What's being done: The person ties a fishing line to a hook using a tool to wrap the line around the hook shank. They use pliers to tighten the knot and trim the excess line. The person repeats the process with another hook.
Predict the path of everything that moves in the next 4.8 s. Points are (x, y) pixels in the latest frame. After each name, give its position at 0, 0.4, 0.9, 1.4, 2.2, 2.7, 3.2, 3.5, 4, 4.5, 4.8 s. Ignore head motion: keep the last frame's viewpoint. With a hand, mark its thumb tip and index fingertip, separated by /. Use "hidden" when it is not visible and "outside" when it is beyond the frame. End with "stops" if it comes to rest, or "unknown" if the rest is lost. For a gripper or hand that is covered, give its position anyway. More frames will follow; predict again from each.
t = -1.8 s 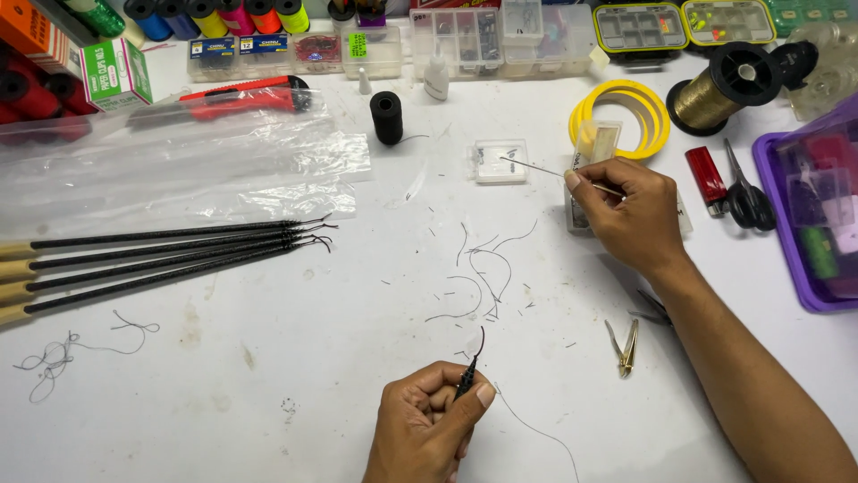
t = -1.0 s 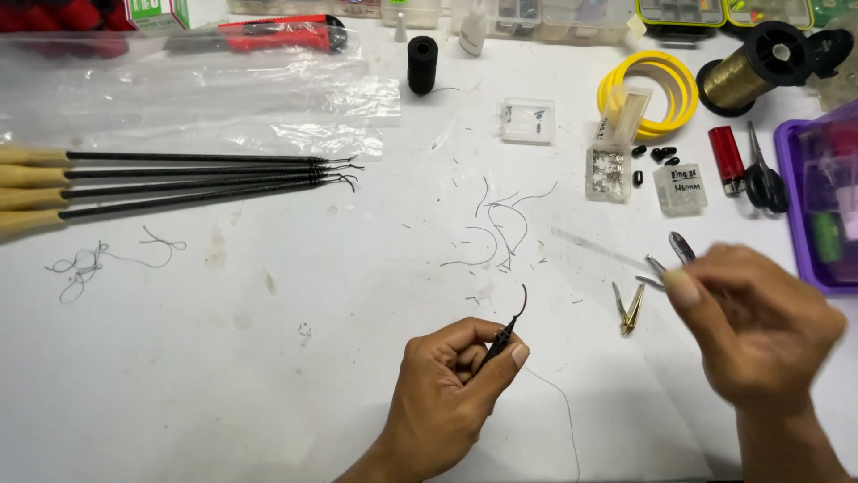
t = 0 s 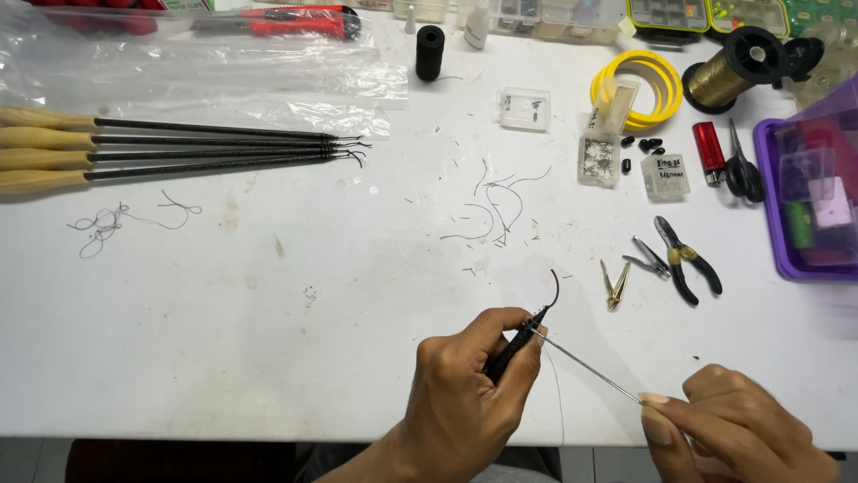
black rod with wooden handle: (507, 353) (507, 355) (504, 355) (485, 345) (480, 343) (486, 347) (501, 362) (501, 363) (500, 364) (479, 356) (471, 350)
thin metal needle tool: (613, 384) (613, 391) (624, 398) (662, 236) (579, 124) (616, 153) (644, 437) (609, 435) (617, 437) (693, 361) (700, 94)
long strand of thin dark line: (558, 386) (558, 389) (559, 390) (560, 387) (560, 384) (561, 393) (557, 404) (556, 404) (556, 407) (558, 394) (564, 392)
left hand: (537, 336)/(534, 336) (537, 338)/(534, 338) (538, 338)/(533, 338) (518, 326)/(515, 334) (513, 322)/(510, 331) (520, 327)/(516, 337) (525, 339)/(519, 332) (522, 342)/(520, 334) (524, 342)/(519, 334) (511, 335)/(506, 332) (503, 329)/(499, 333)
right hand: (645, 402)/(652, 395) (645, 405)/(650, 397) (652, 407)/(660, 402) (676, 241)/(679, 253) (583, 125)/(587, 136) (627, 153)/(629, 163) (692, 435)/(698, 420) (649, 416)/(659, 407) (656, 417)/(666, 412) (724, 339)/(744, 347) (701, 112)/(702, 117)

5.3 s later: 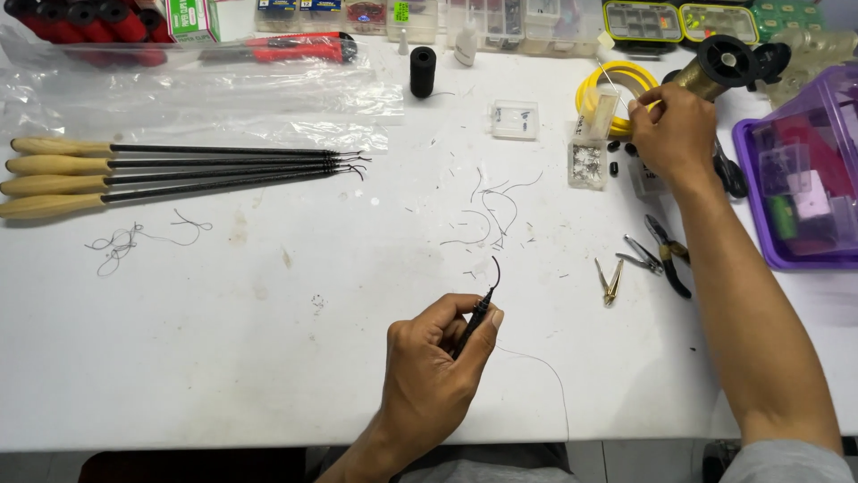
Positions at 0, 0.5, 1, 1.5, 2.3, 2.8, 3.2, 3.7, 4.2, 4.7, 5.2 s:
black rod with wooden handle: (468, 334) (488, 351) (505, 363) (505, 367) (505, 356) (522, 354) (521, 364) (525, 373) stops
thin metal needle tool: (625, 89) (628, 110) stops
small gold nippers: (609, 286) (609, 286) (609, 286) (609, 286) (610, 279) (617, 342) (623, 384) (598, 402) (591, 404) (586, 408) (587, 410)
long strand of thin dark line: (555, 376) (562, 395) (569, 409) (562, 401) (559, 394) (564, 408) (566, 412) (572, 432) stops
left hand: (497, 317)/(495, 327) (522, 329)/(519, 338) (545, 346)/(542, 353) (543, 351)/(537, 327) (539, 359)/(521, 335) (546, 363)/(533, 349) (553, 375)/(546, 361) (560, 390)/(559, 394) (560, 400)/(553, 403) stops
right hand: (634, 105)/(638, 109) (597, 291)/(614, 270) (566, 347)/(542, 357) (565, 341)/(553, 358) (603, 276)/(619, 283) (629, 353)/(619, 349) (629, 413)/(679, 364) (583, 438)/(651, 417) (580, 448)/(644, 422) (582, 435)/(640, 425) (584, 431)/(642, 425)

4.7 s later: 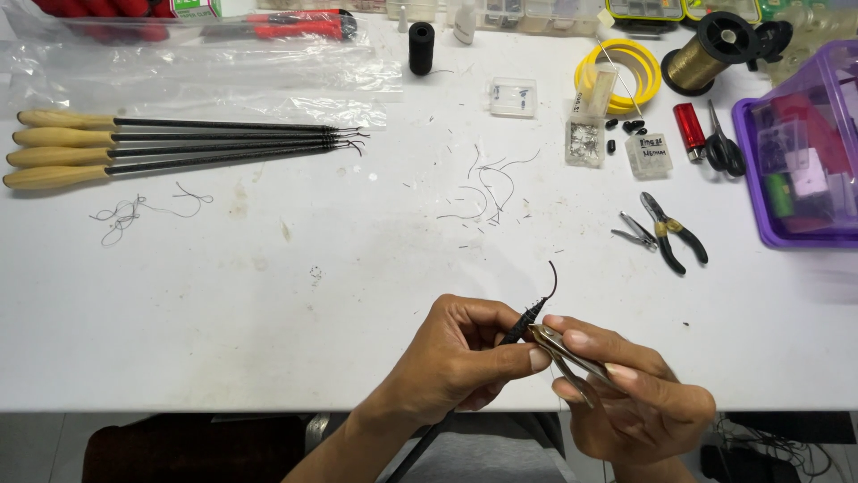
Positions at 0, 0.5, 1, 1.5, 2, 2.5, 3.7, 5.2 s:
black rod with wooden handle: (513, 334) (514, 334) (497, 317) (478, 301) (472, 289) (350, 336) (313, 258) (182, 171)
small gold nippers: (570, 358) (570, 358) (600, 275) (608, 280) stops
long strand of thin dark line: (554, 381) (554, 381) (551, 371) (525, 309) (655, 343) (625, 201) stops
left hand: (546, 354)/(542, 359) (547, 354)/(543, 358) (535, 329)/(537, 334) (516, 300)/(516, 304) (494, 294)/(478, 298) (501, 299)/(496, 296) (502, 273)/(472, 279) (279, 161)/(307, 151)
right hand: (567, 390)/(622, 373) (570, 385)/(624, 373) (588, 279)/(608, 237) (547, 341)/(508, 331) (759, 246)/(739, 249) (698, 205)/(724, 164) (574, 297)/(593, 249) (754, 398)/(736, 384)

